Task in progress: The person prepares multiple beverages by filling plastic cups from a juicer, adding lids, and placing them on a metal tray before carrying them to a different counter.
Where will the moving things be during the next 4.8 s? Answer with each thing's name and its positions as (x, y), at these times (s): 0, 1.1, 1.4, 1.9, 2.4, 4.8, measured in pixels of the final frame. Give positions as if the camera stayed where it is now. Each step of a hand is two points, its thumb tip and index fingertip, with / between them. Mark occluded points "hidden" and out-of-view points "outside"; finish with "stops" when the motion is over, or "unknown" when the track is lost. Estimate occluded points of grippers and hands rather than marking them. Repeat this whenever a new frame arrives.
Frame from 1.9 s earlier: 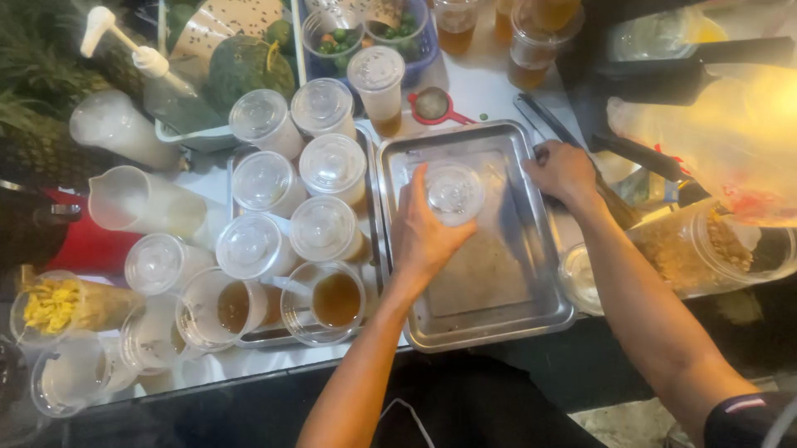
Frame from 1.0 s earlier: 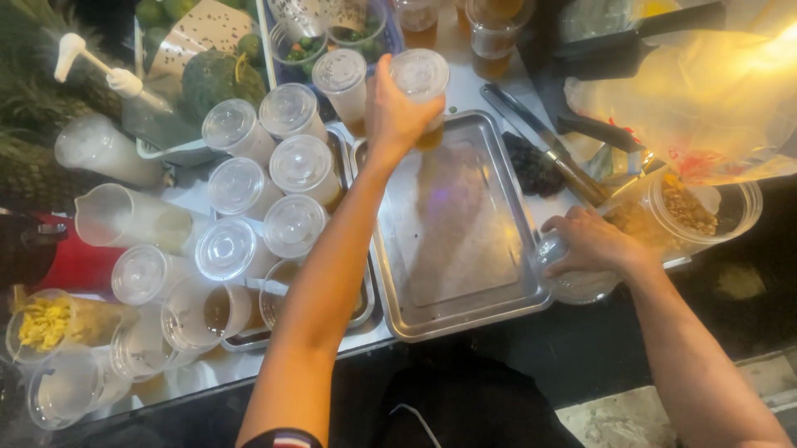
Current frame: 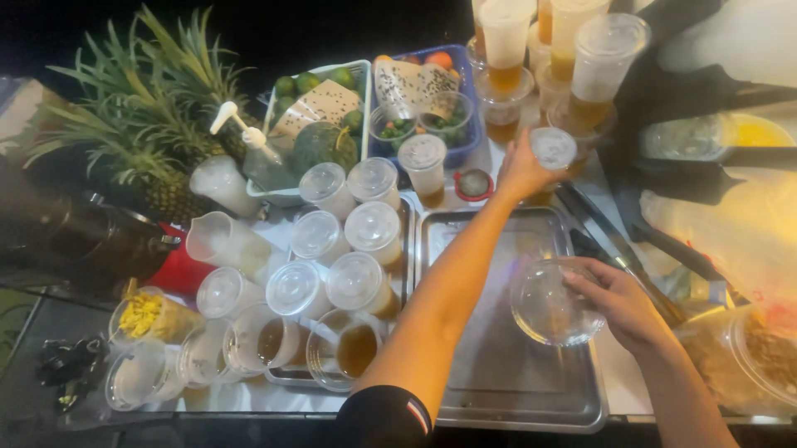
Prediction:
tall lidded cup of tea: (549, 156) (693, 70) (693, 70) hidden hidden hidden
empty metal tray: (508, 320) (582, 210) (606, 202) (496, 190) (347, 172) outside
stack of clear plastic lids: (558, 301) (604, 276) (589, 270) (475, 288) (175, 377) outside
left hand: (564, 174)/(526, 121) (546, 248)/(543, 232) (532, 245)/(530, 226) (472, 252)/(472, 233) (218, 337)/(220, 311) outside
right hand: (568, 276)/(557, 263) (664, 286)/(678, 286) (697, 277)/(699, 272) unknown

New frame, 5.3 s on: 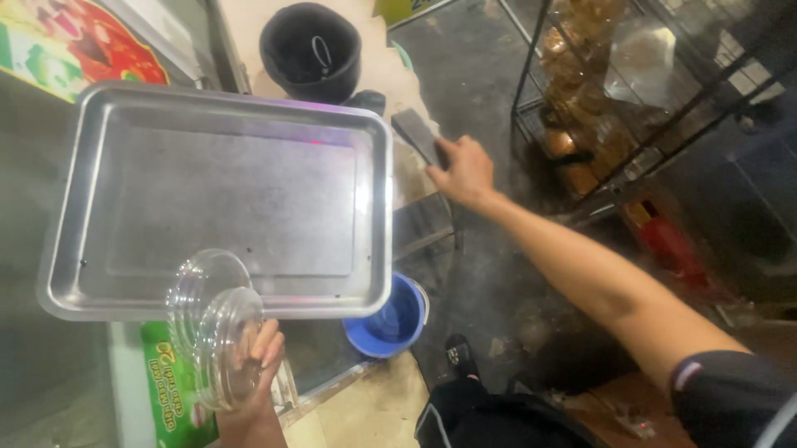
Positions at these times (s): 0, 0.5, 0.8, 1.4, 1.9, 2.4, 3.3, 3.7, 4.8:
empty metal tray: (224, 202) (295, 174) (402, 131) (594, 91) (772, 41) (755, 27) hidden hidden hidden
stack of clear plastic lids: (218, 330) (280, 304) (356, 245) (454, 195) (500, 200) (544, 199) outside outside outside
dark smartphone: (420, 137) (371, 178) (339, 204) (273, 259) hidden hidden hidden hidden hidden
left hand: (218, 355)/(225, 358) (268, 310)/(280, 313) (337, 254)/(359, 236) (433, 194)/(454, 177) (481, 185)/(496, 187) (515, 184)/(528, 186) (781, 416)/(792, 408) outside outside
right hand: (429, 170)/(439, 141) (458, 161)/(461, 161) (603, 120)/(549, 154) (744, 167)/(732, 168) outside outside outside outside outside

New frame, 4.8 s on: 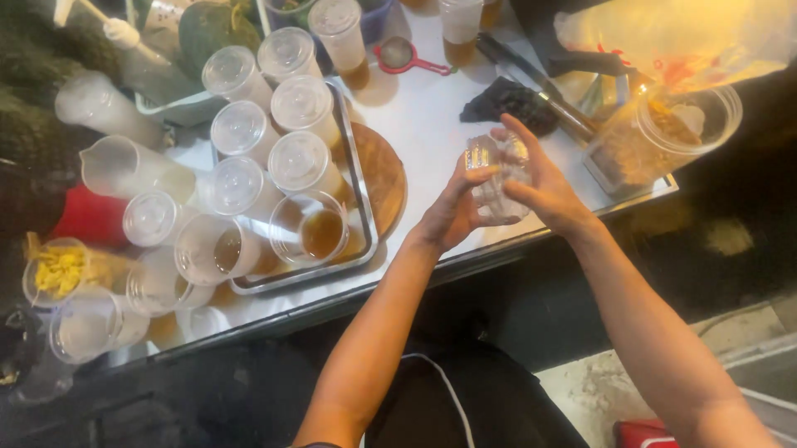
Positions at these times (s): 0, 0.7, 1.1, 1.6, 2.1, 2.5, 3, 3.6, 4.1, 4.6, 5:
stack of clear plastic lids: (496, 172) (459, 195) (440, 193) stops
wide clear plastic lid: hidden (510, 151) (443, 158) (428, 136) (399, 125) (345, 130) (357, 203) (322, 218) (333, 224) (415, 201) (430, 197)
wide clear plastic lid: hidden (521, 146) (453, 155) (447, 130) (436, 107) (319, 130) (316, 286) (349, 271) (377, 279) (434, 259) (456, 258)
wide plastic cup of tea: (309, 229) (309, 229) (309, 229) (309, 229) (309, 229) (309, 229) (309, 229) (334, 220) (349, 221) (422, 203) (435, 203)
left hand: (484, 175)/(485, 140) (487, 191)/(437, 148) (404, 156)/(449, 135) (408, 133)/(447, 109) (422, 124)/(444, 94) (301, 148)/(305, 121) (288, 248)/(309, 256) (340, 229)/(343, 238) (368, 238)/(373, 250) (426, 209)/(431, 229) (438, 206)/(450, 229)
right hand: (508, 188)/(506, 119) (542, 139)/(530, 101) (467, 163)/(475, 122) (445, 176)/(440, 164) (437, 148)/(436, 146) (458, 101)/(450, 106) (416, 169)/(414, 175) (376, 181)/(372, 178) (395, 168)/(392, 166) (457, 160)/(457, 151) (450, 199)/(440, 160)

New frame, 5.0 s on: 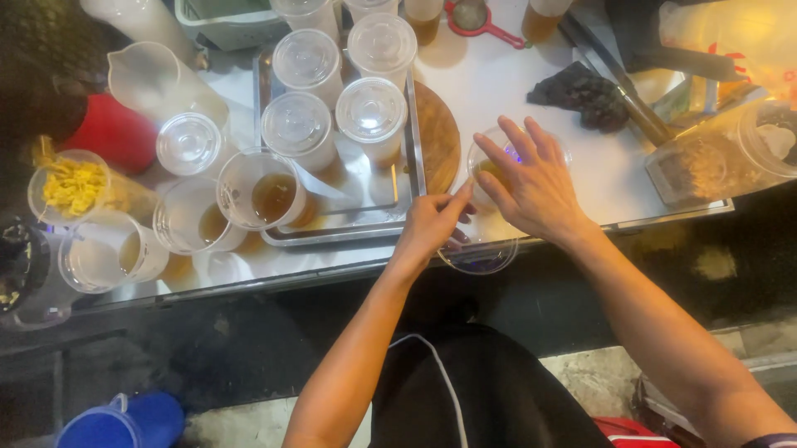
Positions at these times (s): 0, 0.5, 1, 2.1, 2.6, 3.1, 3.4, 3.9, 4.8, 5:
tall lidded cup of tea: (545, 17) (545, 17) (545, 17) (593, 103) (639, 42) stops
wide clear plastic lid: (501, 162) (530, 181) (524, 122) (523, 120) (510, 106) outside outside outside stops
wide clear plastic lid: (477, 241) (473, 229) (480, 207) (469, 204) (457, 210) (440, 215) (430, 211) (350, 180) (123, 284) (150, 269)
wide plastic cup of tea: (496, 172) (528, 190) (520, 132) (520, 133) (506, 123) (492, 8) (477, 2) outside stops
wide plastic cup of tea: (111, 251) (111, 251) (111, 251) (111, 251) (111, 251) (111, 251) (111, 251) (111, 251) (89, 333) (90, 337)
left hand: (469, 185)/(472, 212) (462, 198)/(461, 198) (459, 186)/(462, 176) (461, 173)/(470, 169) (438, 181)/(444, 173) (411, 194)/(415, 180) (400, 188)/(403, 174) (326, 175)/(316, 134) (214, 269)/(124, 308) (217, 253)/(132, 270)
right hand: (482, 180)/(479, 138) (517, 228)/(503, 156) (515, 167)/(502, 94) (566, 110)/(566, 50) (495, 134)/(491, 56) (483, 31)/outside (470, 21)/outside (417, 57)/outside (171, 306)/(85, 253) (175, 301)/(107, 258)

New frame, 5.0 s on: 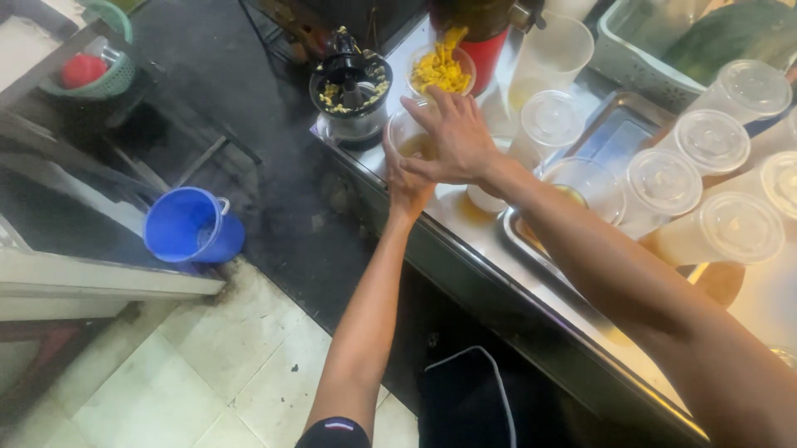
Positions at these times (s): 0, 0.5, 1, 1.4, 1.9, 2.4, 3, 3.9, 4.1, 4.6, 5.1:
wide clear plastic lid: (416, 132) (430, 132) (433, 132) (452, 118) outside outside outside hidden hidden hidden hidden
wide plastic cup of tea: (413, 142) (428, 137) (437, 135) (518, 128) outside outside outside outside stops
left hand: (446, 162)/(390, 120) (457, 168)/(411, 129) (466, 163)/(421, 123) (479, 163)/(431, 102) outside outside outside outside outside outside (794, 167)/(788, 147)
right hand: (406, 167)/(403, 100) (411, 169)/(409, 107) (415, 154)/(412, 111) (467, 171)/(492, 62) (716, 253)/outside outside outside outside outside outside (782, 259)/(793, 233)

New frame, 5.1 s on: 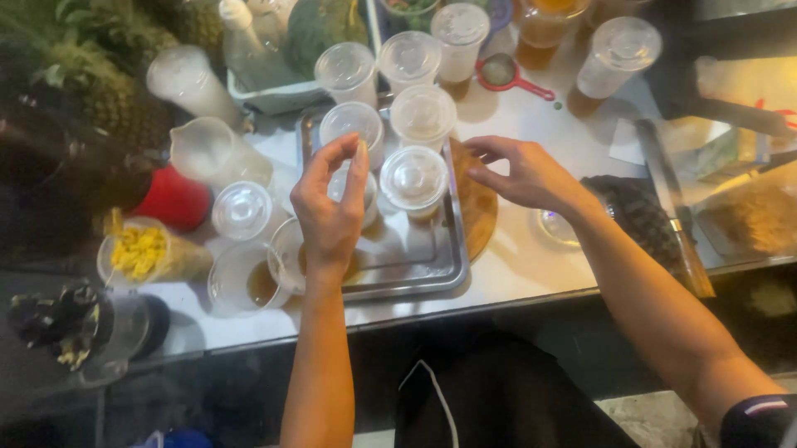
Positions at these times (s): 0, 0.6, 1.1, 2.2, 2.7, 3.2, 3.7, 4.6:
stack of clear plastic lids: (563, 224) (563, 224) (563, 224) (576, 206) (582, 211) (623, 161) (627, 181) (614, 195)
wide plastic cup of tea: (299, 255) (374, 206) (389, 208) (545, 137) (554, 123) (559, 129) stops
left hand: (361, 157)/(354, 140) (410, 239)/(372, 158) (412, 236)/(391, 164) (557, 185)/(558, 94) (571, 155)/(560, 71) (617, 189)/(596, 161) (596, 187)/(600, 165) (582, 169)/(598, 157)
right hand: (474, 173)/(473, 143) (556, 179)/(563, 155) (570, 170)/(578, 140) (595, 220)/(595, 219) (582, 235)/(583, 233) (630, 190)/(618, 193) (655, 190)/(643, 194) (605, 193)/(603, 182)

